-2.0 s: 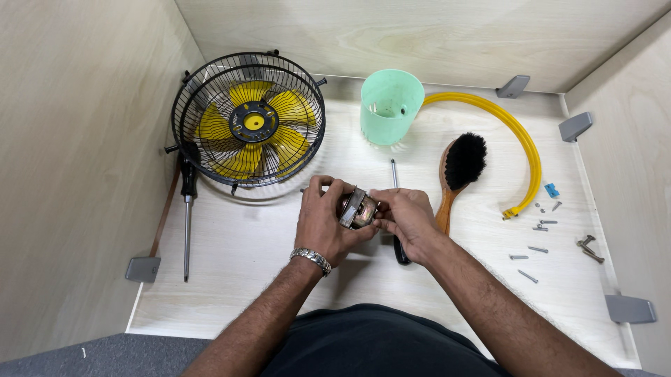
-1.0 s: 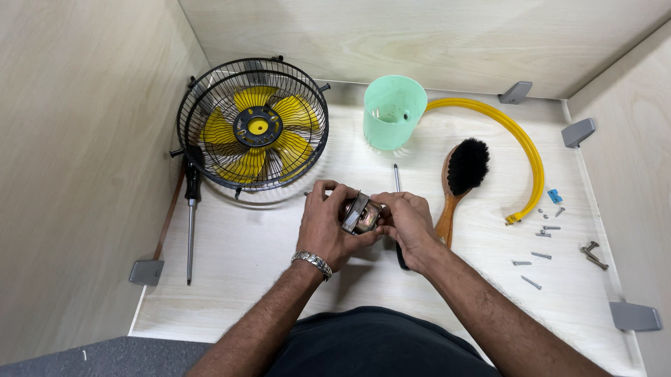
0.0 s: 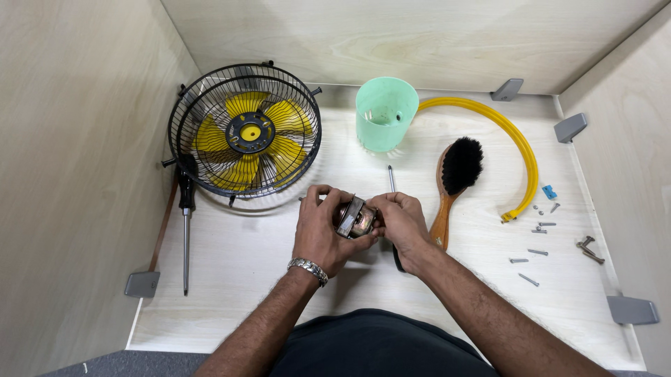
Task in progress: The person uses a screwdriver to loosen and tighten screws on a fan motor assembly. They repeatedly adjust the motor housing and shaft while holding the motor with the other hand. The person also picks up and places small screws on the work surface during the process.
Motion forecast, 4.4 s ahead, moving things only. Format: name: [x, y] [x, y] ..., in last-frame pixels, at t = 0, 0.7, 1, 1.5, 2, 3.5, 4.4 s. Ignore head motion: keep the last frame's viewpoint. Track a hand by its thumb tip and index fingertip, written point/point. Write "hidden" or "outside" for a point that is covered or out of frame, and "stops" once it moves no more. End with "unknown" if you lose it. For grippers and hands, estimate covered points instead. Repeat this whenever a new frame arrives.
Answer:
metal fan motor: [353, 218] [353, 219] [354, 218] [352, 218] [350, 220] [345, 215] [343, 206]
left hand: [374, 241]/[348, 200] [372, 247]/[352, 201] [373, 247]/[352, 199] [365, 250]/[354, 202] [352, 258]/[356, 208] [356, 235]/[333, 221] [335, 222]/[323, 205]
right hand: [373, 204]/[372, 207] [375, 208]/[370, 211] [373, 208]/[371, 210] [375, 208]/[371, 211] [372, 217]/[371, 215] [424, 247]/[437, 243] [426, 248]/[436, 242]

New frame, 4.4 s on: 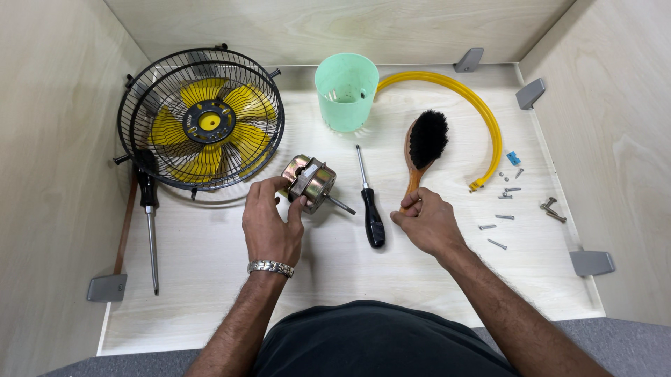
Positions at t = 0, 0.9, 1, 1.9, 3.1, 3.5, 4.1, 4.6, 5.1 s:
shorter black-handled screwdriver: [368, 196] [362, 193] [364, 190] [362, 230] [361, 228] [362, 228] [362, 223] [358, 233] [361, 227]
right hand: [396, 216]/[405, 210] [358, 228]/[377, 219] [364, 221]/[374, 218] [369, 244]/[383, 263] [368, 243]/[378, 259] [368, 244]/[377, 255] [370, 241]/[381, 243] [367, 231]/[371, 263] [366, 237]/[377, 253]

